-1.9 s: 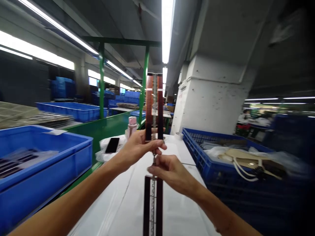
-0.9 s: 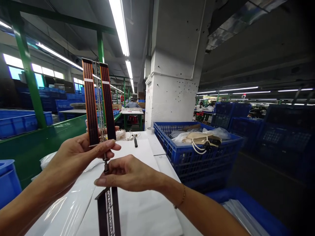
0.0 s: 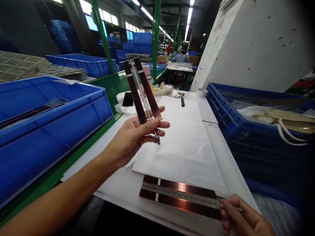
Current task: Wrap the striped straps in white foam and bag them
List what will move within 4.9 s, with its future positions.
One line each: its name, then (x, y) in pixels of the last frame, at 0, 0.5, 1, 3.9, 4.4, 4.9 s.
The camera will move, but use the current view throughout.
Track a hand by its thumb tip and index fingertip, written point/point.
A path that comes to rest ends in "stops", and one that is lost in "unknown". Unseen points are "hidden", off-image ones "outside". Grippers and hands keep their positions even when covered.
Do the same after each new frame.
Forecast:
striped copper and black strap: (142, 92) (163, 126) (171, 142) (178, 138) stops
striped copper and black strap: (179, 196) (192, 197) (192, 197) (192, 197) (192, 197) hidden
white foam sheet: (176, 138) (176, 138) (176, 138) (181, 134) (184, 145) (178, 124)
left hand: (161, 117)/(165, 108) (188, 148)/(186, 139) (190, 171)/(197, 164) (144, 154)/(153, 154) (148, 134)/(149, 135) unknown

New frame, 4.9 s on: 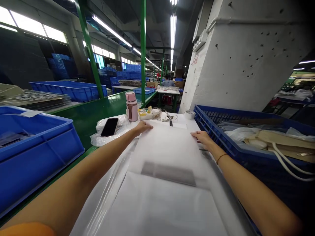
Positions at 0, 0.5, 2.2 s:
striped copper and black strap: (168, 174) (165, 167) (160, 169)
white foam sheet: (168, 154) (165, 151) (164, 173)
right hand: (191, 132)/(192, 135) (182, 165)/(177, 159) (194, 175)/(196, 179)

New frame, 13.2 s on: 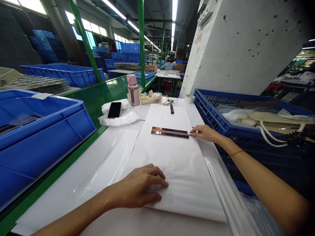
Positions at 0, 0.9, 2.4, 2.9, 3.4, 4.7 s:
striped copper and black strap: (170, 132) (168, 135) (168, 135) (168, 135) hidden (171, 143)
white foam sheet: (168, 151) (158, 153) (165, 164) (166, 160) (176, 144) (171, 134)
left hand: (159, 200)/(171, 189) (154, 183)/(163, 189) (138, 167)/(143, 157) (124, 184)/(136, 179) (139, 126)/(137, 128) (166, 141)/(165, 132)
right hand: (193, 133)/(191, 134) (161, 201)/(157, 207) (218, 173)/(214, 169) unknown

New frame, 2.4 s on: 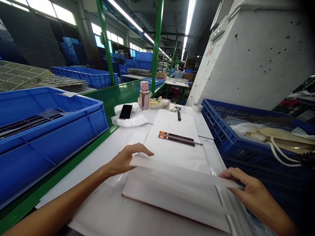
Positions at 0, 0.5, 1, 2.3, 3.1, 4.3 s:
striped copper and black strap: (176, 138) (176, 138) hidden (179, 148) (177, 145) (179, 161)
white foam sheet: (175, 164) (177, 160) (186, 147) (179, 139) (177, 142) (180, 156)
left hand: (150, 164)/(154, 156) (137, 178)/(147, 175) (154, 128)/(151, 129) (173, 145)/(173, 136) (169, 148)/(169, 140) (166, 155)/(168, 153)

